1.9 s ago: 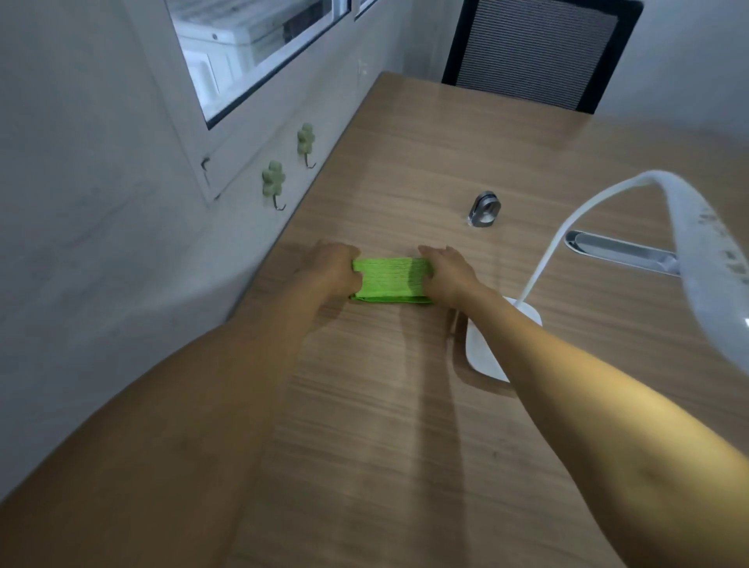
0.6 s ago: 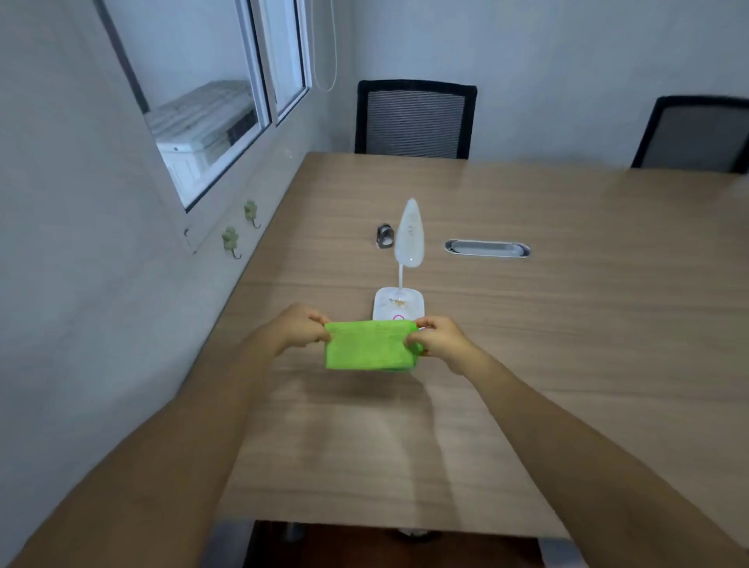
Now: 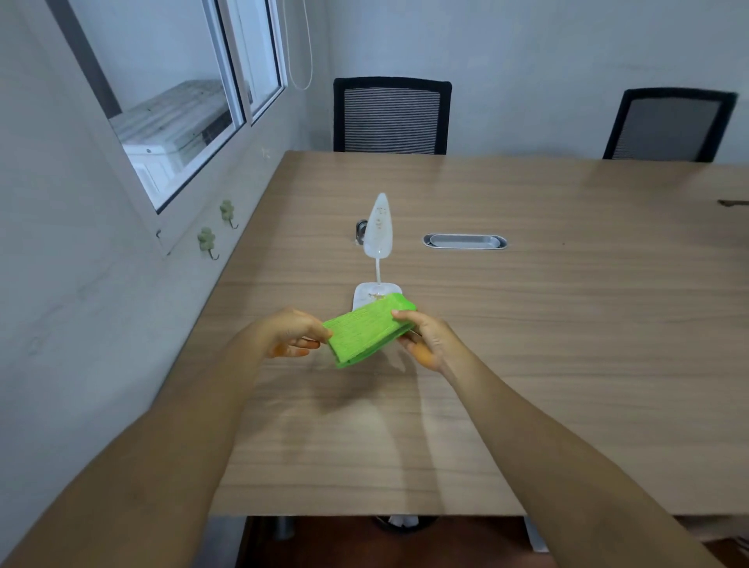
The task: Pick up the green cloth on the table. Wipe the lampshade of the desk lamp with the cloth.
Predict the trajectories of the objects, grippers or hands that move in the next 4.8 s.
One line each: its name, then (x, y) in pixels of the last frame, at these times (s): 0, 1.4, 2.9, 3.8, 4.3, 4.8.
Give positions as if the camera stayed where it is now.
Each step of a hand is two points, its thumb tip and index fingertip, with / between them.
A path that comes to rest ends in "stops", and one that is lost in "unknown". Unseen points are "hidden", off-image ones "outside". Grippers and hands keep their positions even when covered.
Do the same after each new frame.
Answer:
green cloth: (369, 329) (415, 182) (406, 235) (395, 236) (424, 276) (379, 297)
left hand: (332, 335)/(330, 331) (383, 182)/(383, 188) (383, 196)/(391, 194) (382, 198)/(392, 195) (351, 253)/(346, 254) (301, 356)/(289, 336)
right hand: (391, 315)/(395, 309) (446, 202)/(421, 170) (451, 253)/(418, 228) (442, 251)/(412, 222) (445, 287)/(433, 276) (392, 295)/(386, 284)

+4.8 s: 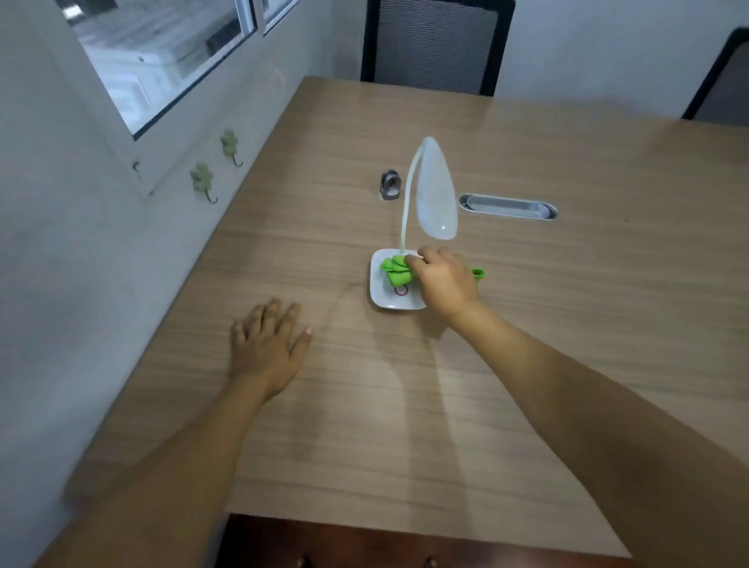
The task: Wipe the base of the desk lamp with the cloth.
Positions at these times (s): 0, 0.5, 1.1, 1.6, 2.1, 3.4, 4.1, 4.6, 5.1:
green cloth: (404, 271) (412, 270) (412, 278) (419, 266) (403, 277) (357, 262) (363, 262) (390, 269) (421, 267)
right hand: (419, 270)/(413, 255) (438, 280)/(419, 259) (435, 291)/(416, 270) (438, 275)/(422, 255) (425, 291)/(405, 272) (379, 265)/(366, 250) (380, 262)/(373, 256) (402, 275)/(391, 259) (438, 274)/(424, 260)

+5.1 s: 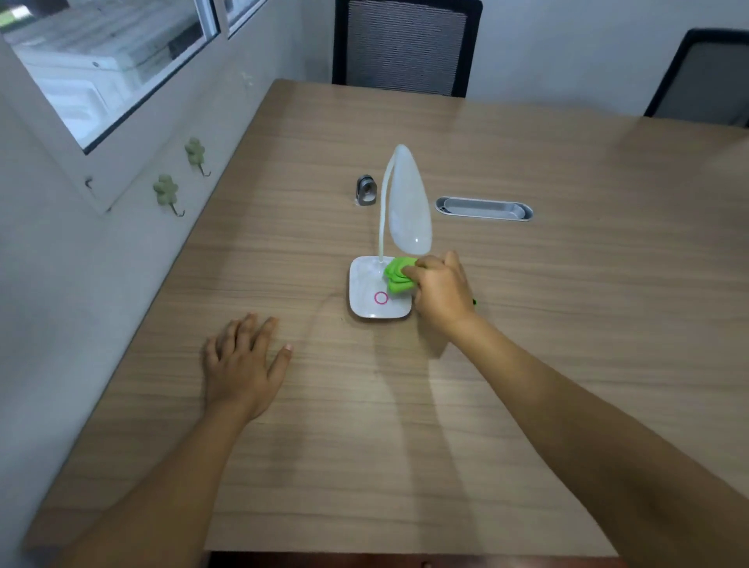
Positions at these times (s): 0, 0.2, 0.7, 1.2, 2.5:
green cloth: (401, 275) (407, 292) (407, 293) (342, 294) (308, 253)
right hand: (418, 281)/(403, 267) (421, 299)/(407, 291) (422, 303)/(411, 288) (350, 301)/(347, 296) (297, 270)/(290, 249)

